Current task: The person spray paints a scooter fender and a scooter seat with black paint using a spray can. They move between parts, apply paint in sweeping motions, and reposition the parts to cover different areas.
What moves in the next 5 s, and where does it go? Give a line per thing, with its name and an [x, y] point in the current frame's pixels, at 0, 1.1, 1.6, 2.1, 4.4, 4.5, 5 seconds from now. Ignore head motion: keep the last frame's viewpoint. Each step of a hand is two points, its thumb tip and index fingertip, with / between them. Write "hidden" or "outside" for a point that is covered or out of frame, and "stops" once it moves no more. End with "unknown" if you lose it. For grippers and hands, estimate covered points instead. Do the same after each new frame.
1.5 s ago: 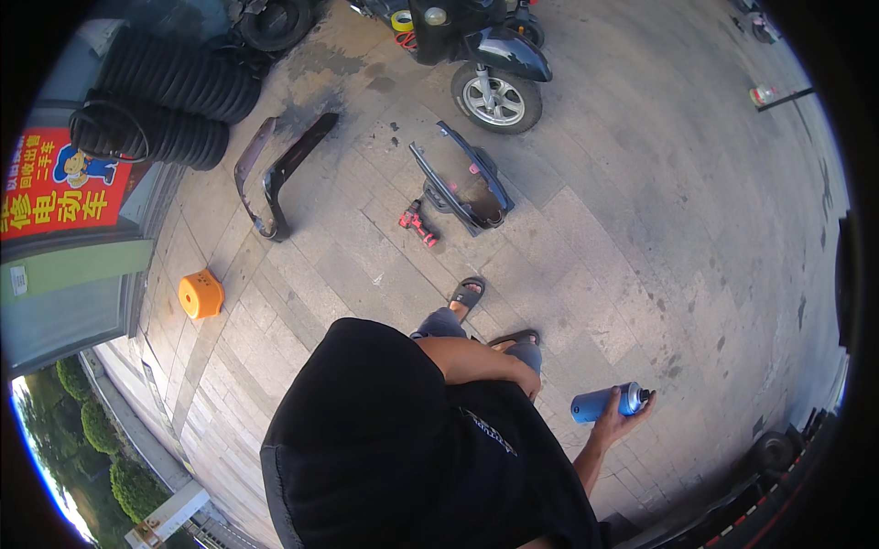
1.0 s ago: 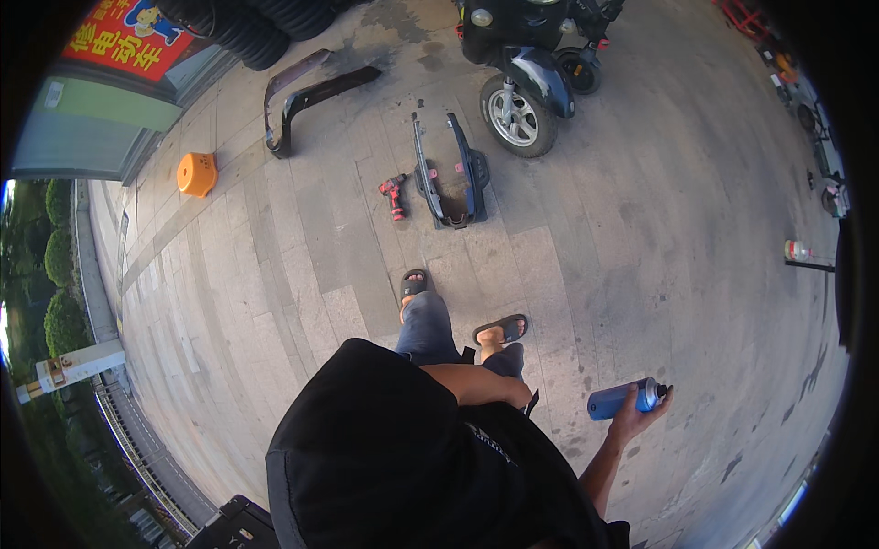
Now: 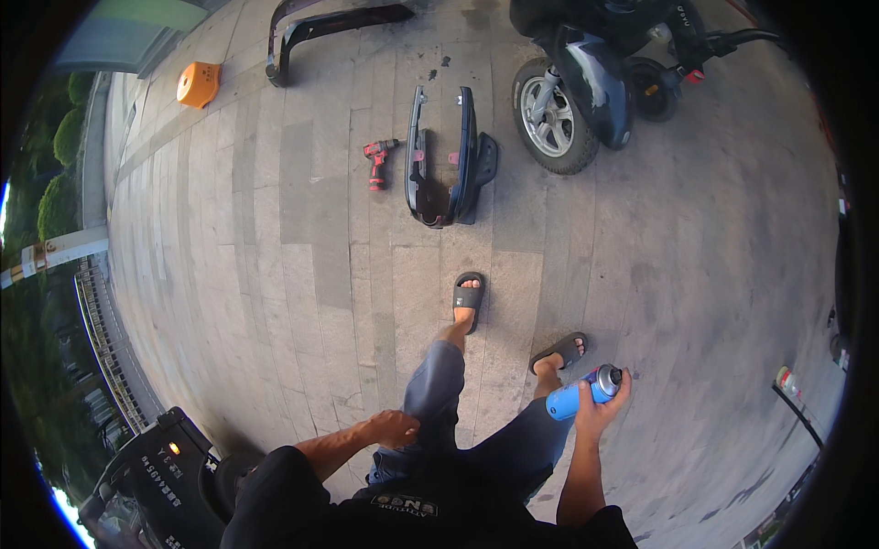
blue spray paint can: [582, 394] [576, 204] [568, 194] [567, 185] [538, 152] [543, 156] [542, 171]
left hand: [413, 441]/[405, 437] [580, 355]/[577, 347] [561, 388]/[550, 383] [528, 389]/[527, 388] [397, 226]/[388, 231] [398, 218]/[390, 224] [401, 209]/[396, 212]
right hand: [582, 385]/[624, 371] [564, 198]/[580, 172] [556, 185]/[577, 162] [554, 171]/[580, 149] [527, 142]/[539, 117] [532, 146]/[545, 121] [531, 162]/[542, 136]

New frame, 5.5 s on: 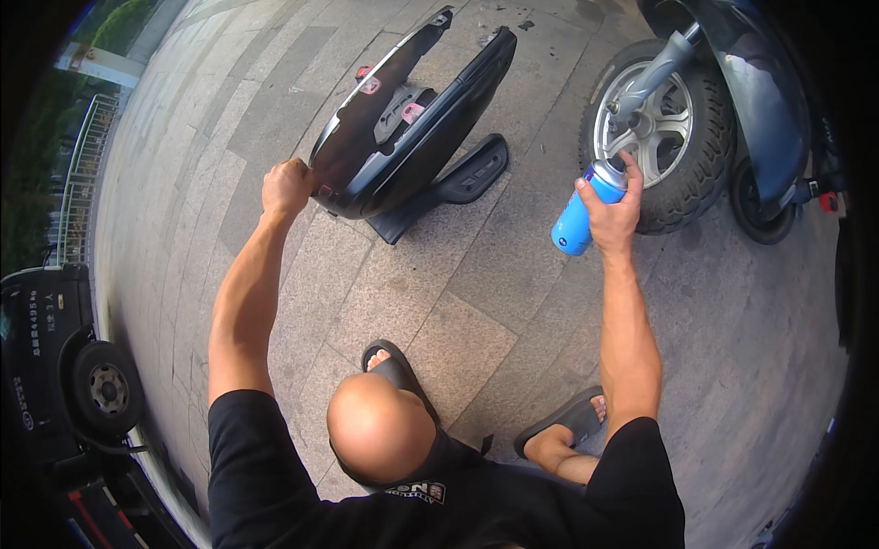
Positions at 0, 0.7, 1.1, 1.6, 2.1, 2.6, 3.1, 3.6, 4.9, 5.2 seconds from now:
blue spray paint can: [588, 209] [566, 207] [553, 202] [555, 213] [546, 202] [560, 209] [585, 379] [629, 366] [629, 504] [654, 458]
black U-shaped scooter body panel with footrests and pink tabs: [409, 129] [348, 185] [341, 175] [346, 178] [355, 179] [346, 179] stops
red and black cordless drill: [364, 74] [364, 74] [364, 74] [364, 74] [364, 74] [364, 74] [372, 88] [306, 51] [671, 246] [673, 265]
left hand: [308, 172]/[303, 174] [258, 240]/[253, 245] [254, 238]/[245, 241] [260, 248]/[253, 250] [267, 250]/[258, 251] [272, 152]/[263, 148] [364, 129]/[350, 122] [292, 83]/[289, 91] [649, 280]/[633, 253] [577, 329]/[575, 312]
right hand: [580, 181]/[615, 153] [552, 180]/[587, 146] [530, 181]/[567, 141] [536, 189]/[570, 151] [529, 182]/[559, 142] [547, 194]/[575, 154] [586, 365]/[636, 336] [614, 359]/[669, 310] [646, 506]/[665, 499] [666, 461]/[697, 438]

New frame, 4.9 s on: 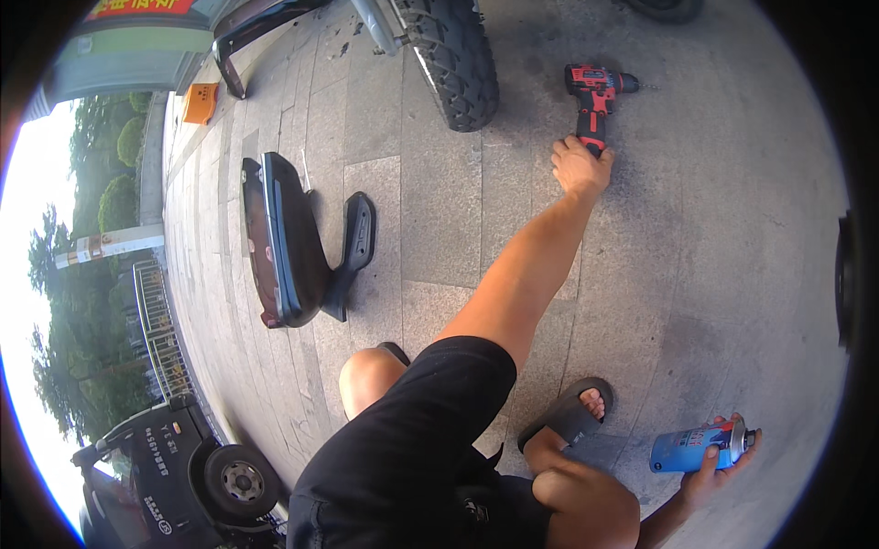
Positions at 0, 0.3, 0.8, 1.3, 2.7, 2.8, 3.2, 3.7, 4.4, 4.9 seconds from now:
blue spray paint can: [698, 447] [690, 379] [572, 396] [251, 533] [182, 292] [193, 290] [230, 272] [227, 283] [252, 240] [301, 204]
black U-shaped scooter body panel with footrests and pink tabs: [288, 244] [288, 244] [288, 244] [300, 246] [281, 124] [291, 125] [303, 132] [270, 131] stops
red and black cordless drill: [595, 102] [582, 114] stops
left hand: [608, 154]/[571, 139] [469, 261]/[467, 244] [281, 326]/[283, 331] [311, 325]/[309, 322] [251, 168]/[254, 163] [257, 166]/[260, 161] [259, 157]/[259, 149] [175, 399]/[181, 393] [213, 281]/[221, 280] [242, 146]/[249, 138]
right hand: [716, 448]/[755, 424] [701, 382]/[753, 324] [550, 396]/[664, 260] [234, 512]/[256, 466] [182, 287]/[208, 272] [196, 283]/[220, 272] [232, 262]/[256, 260] [229, 269]/[247, 273] [249, 223]/[271, 219] [275, 177]/[304, 161]

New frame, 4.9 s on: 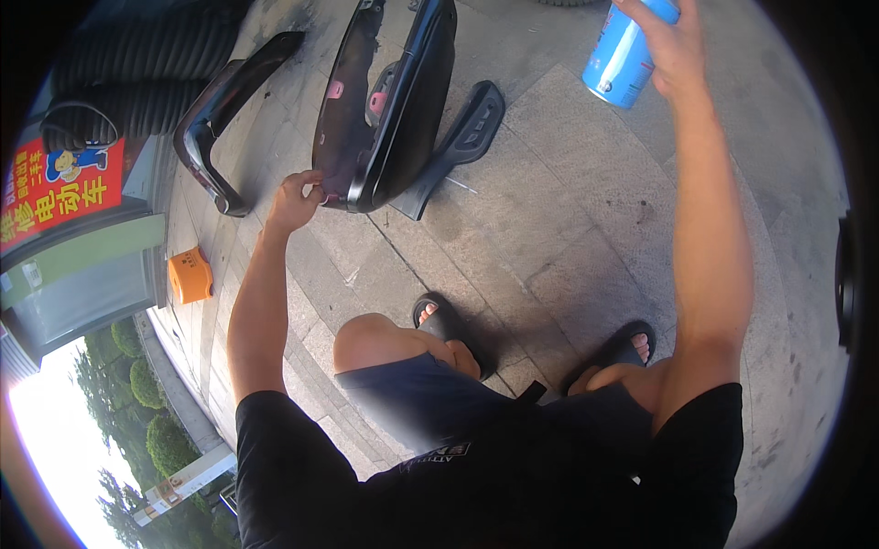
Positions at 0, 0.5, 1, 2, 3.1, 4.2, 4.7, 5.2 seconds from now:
blue spray paint can: [630, 45] [590, 55] [585, 75] [533, 97] [516, 109] [503, 138] [503, 146] [503, 172]
left hand: [315, 188]/[320, 175] [430, 210]/[435, 181] [550, 401]/[568, 376] [495, 421]/[516, 378] [492, 430]/[518, 392] [515, 432]/[543, 400] [512, 434]/[540, 404] [508, 436]/[529, 407]
right hand: [612, 1]/outside [562, 24]/outside [557, 48]/[596, 1] [504, 84]/[514, 36] [488, 102]/[493, 54] [479, 131]/[491, 88] [479, 140]/[489, 96] [480, 168]/[486, 126]

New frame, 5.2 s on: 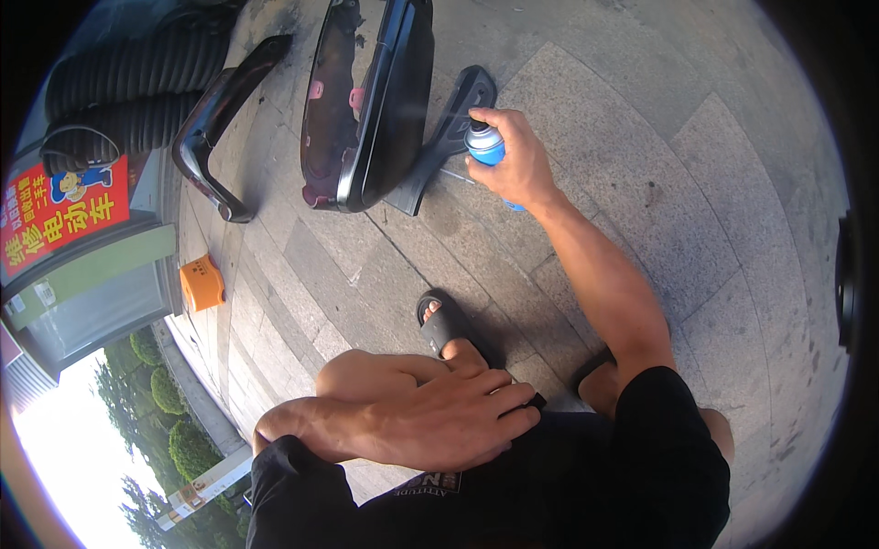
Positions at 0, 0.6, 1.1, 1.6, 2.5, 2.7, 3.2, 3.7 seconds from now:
blue spray paint can: [494, 159] [468, 185] [445, 195] [440, 186] [454, 129] [444, 166] [493, 96] [486, 17]
left hand: [502, 446]/[525, 415] [499, 442]/[520, 422] [493, 444]/[504, 429] [487, 446]/[495, 433] [482, 448]/[489, 435] [476, 442]/[484, 432] [437, 452]/[452, 440] [436, 442]/[465, 418]
right hand: [470, 157]/[471, 113] [453, 188]/[447, 146] [436, 207]/[419, 171] [432, 195]/[415, 157] [440, 136]/[432, 93] [436, 179]/[420, 139] [472, 94]/[459, 46] [461, 15]/outside

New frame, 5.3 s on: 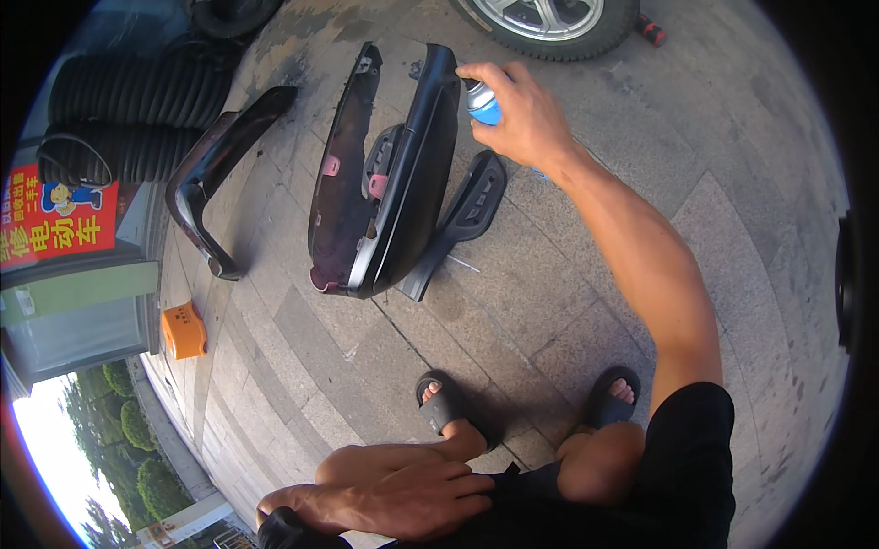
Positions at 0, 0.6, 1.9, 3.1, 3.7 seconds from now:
blue spray paint can: [499, 121] [474, 161] [513, 152] [498, 120] [506, 130]
left hand: [456, 520]/[486, 506] [449, 512]/[475, 503] [462, 527]/[491, 517] [503, 547]/[500, 534] [495, 545]/[492, 533]
right hand: [478, 124]/[461, 73] [466, 172]/[441, 128] [489, 153]/[491, 108] [485, 125]/[490, 79] [486, 129]/[493, 84]

